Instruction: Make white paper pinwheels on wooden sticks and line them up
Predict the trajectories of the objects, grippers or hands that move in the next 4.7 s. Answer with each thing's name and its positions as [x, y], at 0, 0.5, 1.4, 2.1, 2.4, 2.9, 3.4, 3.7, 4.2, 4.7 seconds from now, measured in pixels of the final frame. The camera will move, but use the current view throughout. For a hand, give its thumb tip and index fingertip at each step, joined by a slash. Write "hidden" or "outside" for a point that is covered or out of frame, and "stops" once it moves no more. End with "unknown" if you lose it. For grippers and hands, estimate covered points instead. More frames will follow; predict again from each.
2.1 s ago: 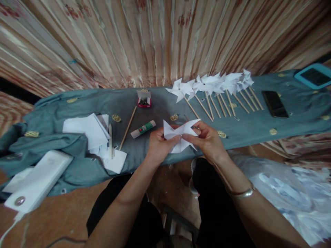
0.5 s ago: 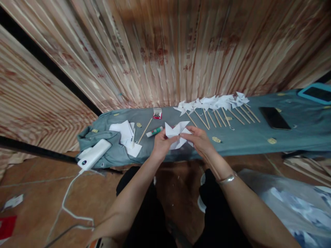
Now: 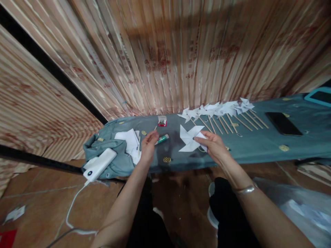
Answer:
white paper pinwheel: [192, 138] [183, 135] [182, 140] [184, 145] [184, 148] [182, 150] [184, 147] stops
wooden stick: [154, 131] [151, 133] [172, 166] [180, 150] [179, 148] [178, 144] [183, 144] [185, 143] stops
left hand: [158, 135]/[157, 132] [153, 133]/[154, 131] [177, 150]/[177, 153] [185, 142]/[184, 144] [184, 139]/[183, 143] [182, 143]/[183, 142] [184, 149]/[186, 148] stops
right hand: [193, 138]/[195, 133] [185, 134]/[187, 130] [184, 139]/[184, 134] [187, 144]/[186, 140] [187, 149]/[186, 144] [185, 151]/[184, 150] [192, 147]/[188, 141] stops

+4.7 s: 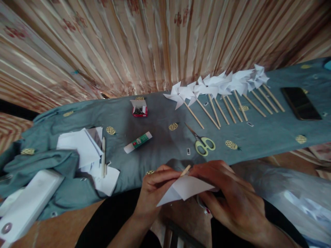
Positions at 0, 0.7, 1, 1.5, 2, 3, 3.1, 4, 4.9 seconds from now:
white paper pinwheel: [185, 187] [185, 187] [184, 187] [183, 186] [181, 184] [181, 185] [181, 185] [186, 182] [179, 163]
wooden stick: [184, 173] [184, 172] [184, 173] [173, 168] [182, 172] [184, 172] [184, 172] [182, 174] hidden
left hand: [180, 179]/[183, 175] [181, 180]/[183, 176] [180, 178]/[182, 175] [174, 172]/[176, 168] [178, 182]/[182, 174] [180, 185]/[182, 176] [179, 185]/[182, 176] [177, 178]/[182, 174] [176, 173]/[179, 168]
right hand: [199, 184]/[190, 173] [200, 185]/[190, 173] [201, 184]/[189, 174] [199, 187]/[189, 176] [199, 184]/[190, 173] [196, 184]/[188, 174] [196, 184]/[188, 174] [197, 177]/[194, 165] [180, 164]/[184, 153]

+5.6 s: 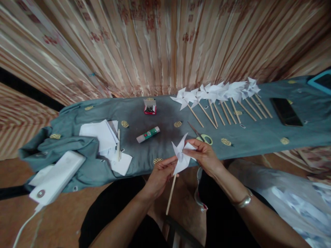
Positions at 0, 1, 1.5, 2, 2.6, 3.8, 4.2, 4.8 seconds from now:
white paper pinwheel: [182, 153] [175, 159] stops
wooden stick: [173, 186] [173, 195] [177, 198] [181, 195] [180, 195] [176, 196] [177, 194] [177, 194]
left hand: [181, 164]/[182, 157] [178, 174]/[176, 170] [179, 177]/[180, 174] [183, 176]/[183, 174] [182, 175]/[183, 173] [180, 176]/[181, 174] stops
right hand: [183, 153]/[183, 146] [176, 160]/[177, 154] [176, 161]/[176, 155] [176, 161]/[177, 154] [176, 162]/[178, 155] [176, 163]/[178, 159] stops

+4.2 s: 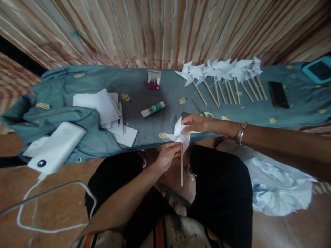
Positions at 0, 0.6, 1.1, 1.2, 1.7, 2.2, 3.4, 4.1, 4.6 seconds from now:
white paper pinwheel: [180, 134] [181, 133] [181, 131] [181, 129] [184, 116] [180, 87] [183, 86] [195, 96] [195, 96]
wooden stick: [182, 161] [182, 160] [182, 160] [182, 158] [183, 147] [184, 120] [183, 116] [184, 124] [184, 123]
left hand: [186, 145]/[184, 146] [186, 145]/[184, 146] [187, 143]/[185, 142] [187, 142]/[184, 141] [188, 130]/[186, 132] [188, 104]/[186, 106] [188, 115]/[183, 114] [188, 123]/[186, 122] [188, 122]/[186, 121]
right hand: [181, 136]/[180, 133] [182, 136]/[180, 133] [181, 132]/[181, 129] [181, 131]/[181, 127] [193, 103]/[189, 101] [190, 114]/[187, 121] [197, 104]/[193, 113] [211, 91]/[208, 95] [205, 98]/[202, 93]

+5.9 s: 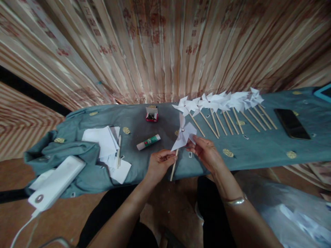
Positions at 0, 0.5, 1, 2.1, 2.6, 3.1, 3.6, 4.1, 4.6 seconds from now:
white paper pinwheel: [183, 132] [187, 135] [195, 143] [191, 137] [190, 137] [188, 136] [190, 137] [190, 138] [194, 143]
wooden stick: [176, 158] [177, 162] [180, 169] [178, 162] [178, 162] [177, 161] [178, 163] [178, 164] [179, 169]
left hand: [180, 158]/[179, 155] [182, 161]/[181, 158] [186, 168]/[185, 165] [181, 163]/[182, 162] [181, 162]/[181, 161] [180, 161]/[181, 160] [181, 163]/[181, 161] [181, 164]/[182, 163] [183, 168]/[184, 167]
right hand: [191, 137]/[189, 140] [201, 131]/[196, 130] [200, 132]/[199, 128] [194, 135]/[197, 132] [193, 136]/[195, 134] [201, 132]/[198, 138] [195, 136]/[196, 134] [194, 138]/[196, 134] [207, 136]/[202, 133]

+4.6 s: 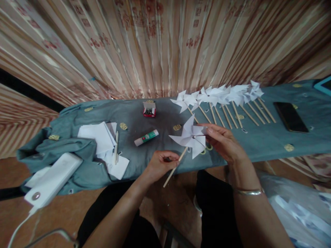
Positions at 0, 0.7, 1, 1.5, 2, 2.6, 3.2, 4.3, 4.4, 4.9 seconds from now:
white paper pinwheel: [192, 137] [198, 144] [196, 141] [189, 131] [187, 129] [182, 126] [182, 124] [188, 130] [188, 131] [185, 129]
wooden stick: [177, 164] [179, 169] [179, 167] [177, 159] [177, 158] [174, 155] [175, 153] [179, 160] [180, 161] [179, 158]
left hand: [181, 163]/[182, 162] [184, 168]/[185, 168] [183, 166]/[183, 165] [181, 159]/[181, 157] [180, 158]/[180, 154] [178, 154]/[177, 152] [179, 154]/[178, 151] [183, 160]/[182, 157] [183, 161]/[182, 157] [183, 158]/[180, 154]
right hand: [205, 129]/[200, 127] [200, 139]/[198, 129] [204, 135]/[202, 125] [201, 139]/[197, 128] [194, 140]/[191, 130] [196, 137]/[193, 139] [186, 145]/[184, 147] [208, 128]/[207, 129] [206, 130]/[206, 132] [199, 136]/[200, 137]

